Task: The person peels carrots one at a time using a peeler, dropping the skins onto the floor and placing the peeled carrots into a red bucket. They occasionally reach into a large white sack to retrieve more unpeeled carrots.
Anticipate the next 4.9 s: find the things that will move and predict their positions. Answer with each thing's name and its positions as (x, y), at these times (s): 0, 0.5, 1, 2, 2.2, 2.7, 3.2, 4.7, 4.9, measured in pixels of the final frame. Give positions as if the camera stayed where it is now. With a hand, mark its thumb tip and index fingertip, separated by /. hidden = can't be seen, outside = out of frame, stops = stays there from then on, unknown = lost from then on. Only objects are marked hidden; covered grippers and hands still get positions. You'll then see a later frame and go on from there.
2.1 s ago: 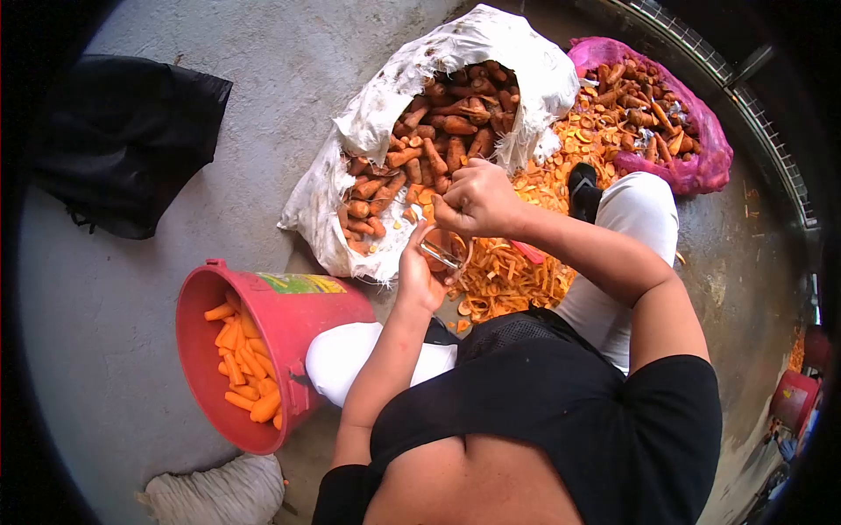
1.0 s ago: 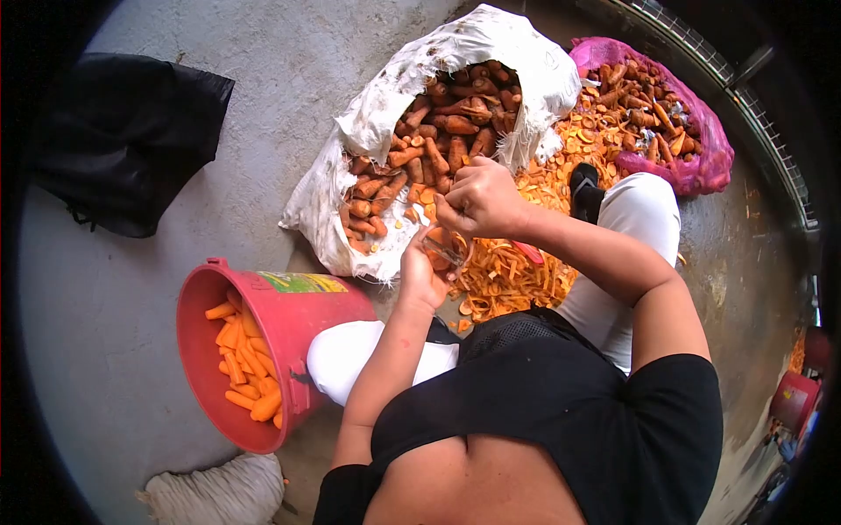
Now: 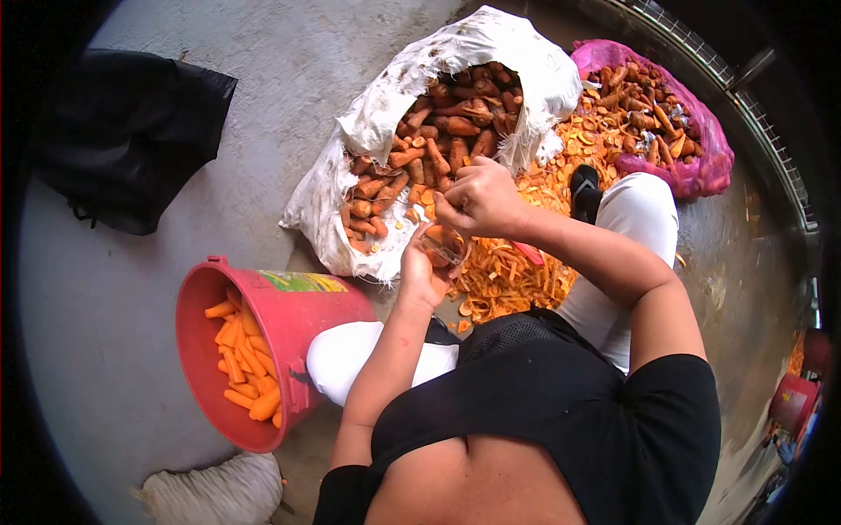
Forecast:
vegetable peeler: (449, 243) (478, 167) (446, 243) (449, 236) (443, 244) (474, 147) (451, 248) (458, 216) (453, 239)
left hand: (422, 223)/(443, 221) (432, 221)/(469, 225) (422, 219)/(443, 218) (418, 221)/(441, 220) (419, 223)/(439, 219) (429, 225)/(463, 224) (424, 221)/(448, 223) stops
right hand: (443, 203)/(463, 211) (486, 136)/(503, 153) (442, 199)/(462, 211) (440, 194)/(459, 206) (438, 204)/(463, 214) (480, 113)/(496, 131) (442, 208)/(467, 215) (451, 173)/(465, 184) (444, 196)/(467, 206)

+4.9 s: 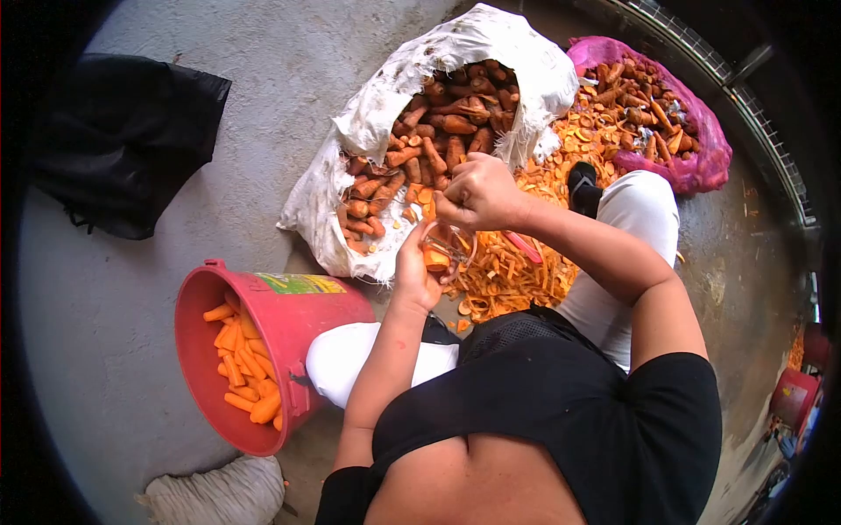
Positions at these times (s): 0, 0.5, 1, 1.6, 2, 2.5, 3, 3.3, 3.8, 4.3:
vegetable peeler: (451, 240) (464, 172) (454, 192) (446, 249) (480, 158) (453, 226) (469, 165) (465, 168) (497, 125) (458, 165)
left hand: (419, 221)/(448, 225) (416, 224)/(445, 233) (427, 229)/(457, 237) (418, 224)/(442, 226) (432, 227)/(467, 221) (415, 218)/(444, 222) (428, 224)/(456, 231) (419, 223)/(450, 229) (451, 241)/(449, 213) (420, 220)/(441, 213)
right hand: (441, 196)/(465, 207) (466, 134)/(485, 158) (456, 153)/(475, 171) (440, 205)/(464, 215) (489, 125)/(509, 142) (451, 182)/(468, 194) (471, 131)/(490, 147) (465, 132)/(479, 148) (502, 84)/(521, 106) (464, 127)/(476, 144)

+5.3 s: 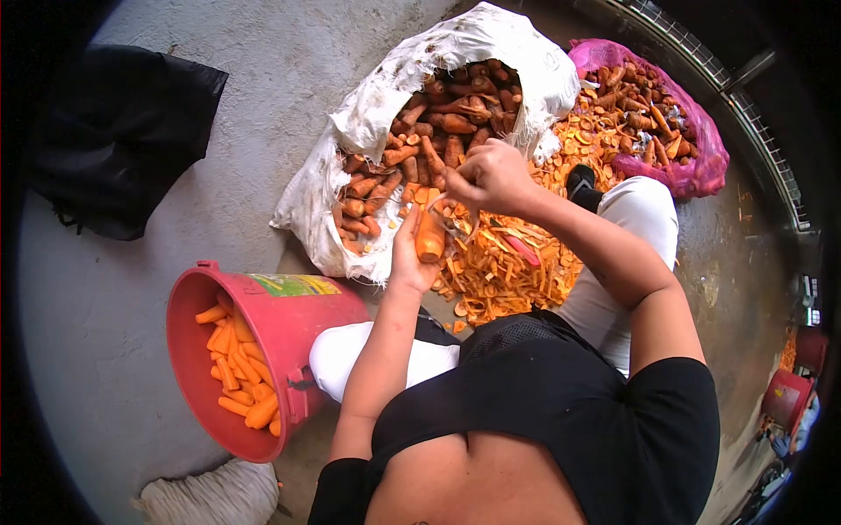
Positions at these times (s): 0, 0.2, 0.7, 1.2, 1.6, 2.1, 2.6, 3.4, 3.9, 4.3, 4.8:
carrot: (430, 231) (437, 232) (437, 238) (437, 242) (436, 239) (443, 244) (441, 242) (440, 243) (444, 245) (441, 246) (434, 242)
vegetable peeler: (453, 215) (446, 238) (466, 163) (441, 246) (464, 174) (453, 220) (452, 246) (446, 252) (484, 170) (451, 251) (519, 172)
left hand: (414, 206)/(438, 202) (420, 209)/(441, 210) (422, 216)/(452, 217) (421, 217)/(441, 214) (422, 217)/(447, 217) (429, 222)/(448, 223) (429, 218)/(449, 216) (426, 221)/(445, 220) (433, 221)/(460, 223) (430, 224)/(445, 223) (417, 212)/(460, 212)
right hand: (450, 177)/(465, 184) (440, 198)/(463, 205) (474, 128)/(493, 150) (434, 206)/(458, 215) (472, 140)/(485, 159) (451, 183)/(472, 196) (452, 204)/(472, 215) (443, 209)/(460, 218) (488, 139)/(505, 157) (448, 213)/(467, 221) (512, 169)/(531, 190)

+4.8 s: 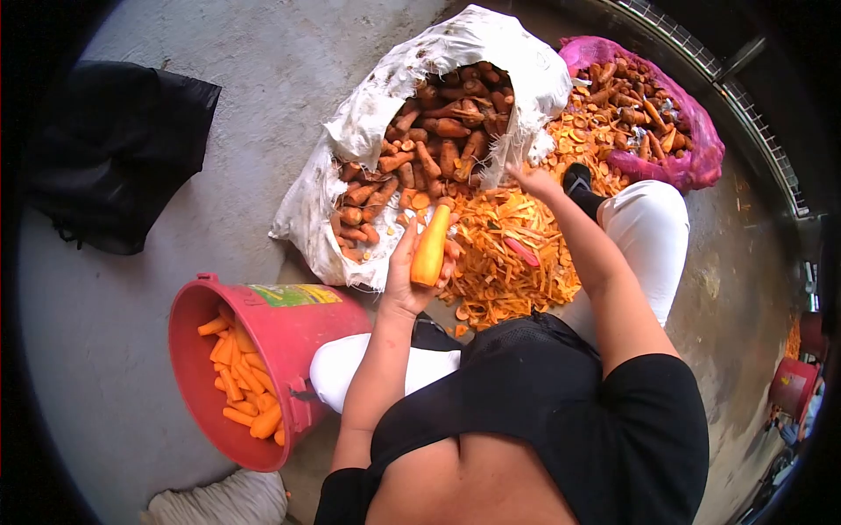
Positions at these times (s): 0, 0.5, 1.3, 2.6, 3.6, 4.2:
carrot: (430, 247) (424, 231) (416, 227) (408, 251) (395, 258) (402, 260)
vegetable peeler: (514, 173) (512, 249) hidden (464, 254) (456, 274) (455, 270)
red-handled knife: (520, 251) (513, 233) hidden (384, 481) (395, 447) (393, 442)
left hand: (412, 217)/(454, 216) (414, 217)/(420, 216) (428, 218)/(414, 214) (416, 262)/(397, 253) (406, 259)/(386, 254) (410, 267)/(396, 259)
right hand: (506, 170)/(527, 190) (518, 262)/(527, 243) (525, 255)/(536, 250) (456, 267)/(468, 245) (448, 279)/(452, 263) (447, 277)/(446, 263)

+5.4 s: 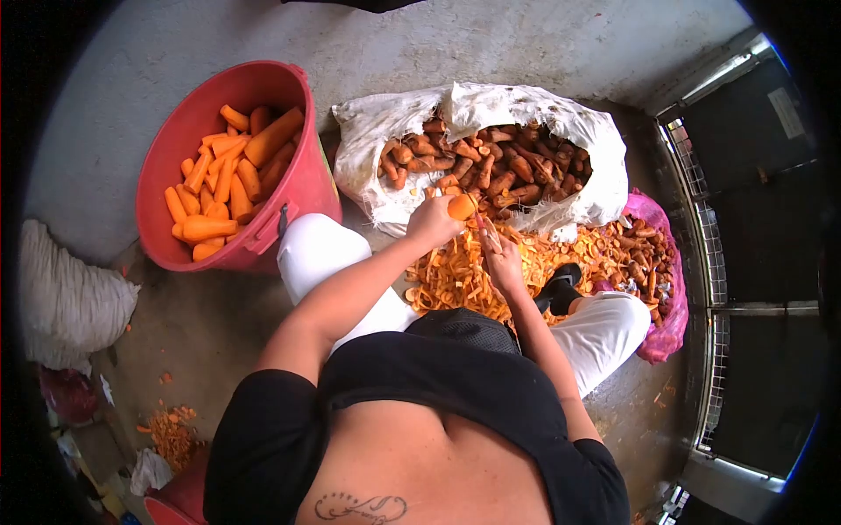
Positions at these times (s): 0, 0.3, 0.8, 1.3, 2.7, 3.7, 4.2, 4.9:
carrot: (456, 207) (450, 205) (431, 207) (418, 190) hidden hidden hidden hidden
vegetable peeler: (490, 241) (503, 244) (506, 264) (497, 280) (498, 286) (498, 273) (497, 243) (420, 145)
red-handled knife: (481, 224) (497, 231) (500, 252) hidden hidden hidden hidden hidden
left hand: (463, 222)/(461, 204) (466, 219)/(460, 206) (455, 213)/(443, 195) (412, 164)/(429, 185) (195, 169)/(190, 177) (241, 76)/(239, 65) (401, 108)/(397, 117) (424, 164)/(411, 162)
right hand: (480, 234)/(484, 257) (500, 246)/(500, 258) (498, 258)/(504, 273) (487, 281)/(499, 283) (494, 290)/(508, 290) (489, 274)/(506, 284) (489, 242)/(499, 251) (418, 150)/(421, 145)

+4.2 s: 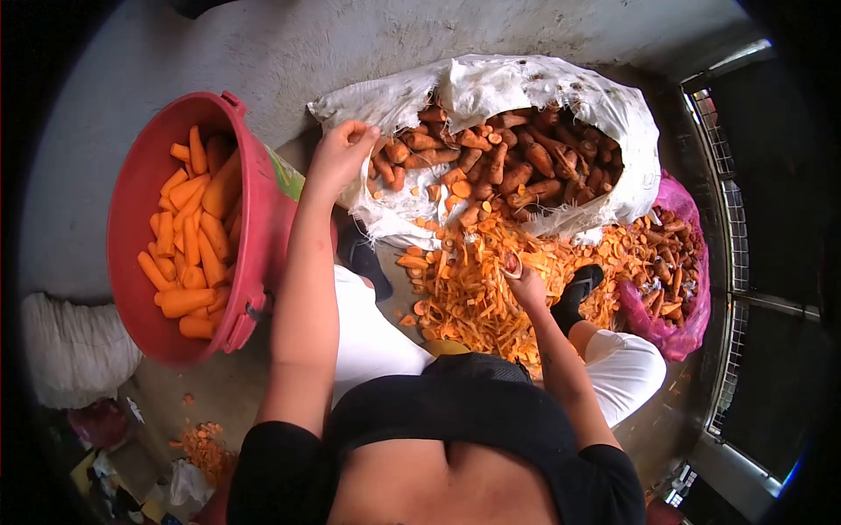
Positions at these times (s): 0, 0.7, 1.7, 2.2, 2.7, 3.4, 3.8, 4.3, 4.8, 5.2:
vegetable peeler: (511, 265) (416, 142) (520, 156) (570, 153) (596, 163) (586, 209) (572, 255) (558, 277) (561, 270) (556, 295)
red-handled knife: hidden hidden hidden (564, 150) (599, 151) (550, 137) (571, 238) (554, 260) (556, 256) (553, 291)
carrot: hidden hidden hidden hidden hidden (493, 189) (509, 221) (523, 224) (529, 227) (524, 221)
left hand: (375, 129)/(372, 139) (417, 195)/(399, 191) (437, 203)/(428, 189) (445, 191)/(438, 177) (450, 202)/(441, 190) (480, 128)/(520, 185) (489, 244)/(494, 207) (503, 241)/(513, 207) (505, 242)/(518, 209) (524, 255)/(520, 220)
right hand: (502, 268)/(514, 272) (413, 150)/(418, 141) (521, 161)/(526, 160) (580, 162)/(584, 156) (601, 160)/(606, 162) (527, 143)/(522, 133) (558, 248)/(546, 246) (549, 275)/(552, 258) (556, 268)/(547, 260) (552, 290)/(551, 280)

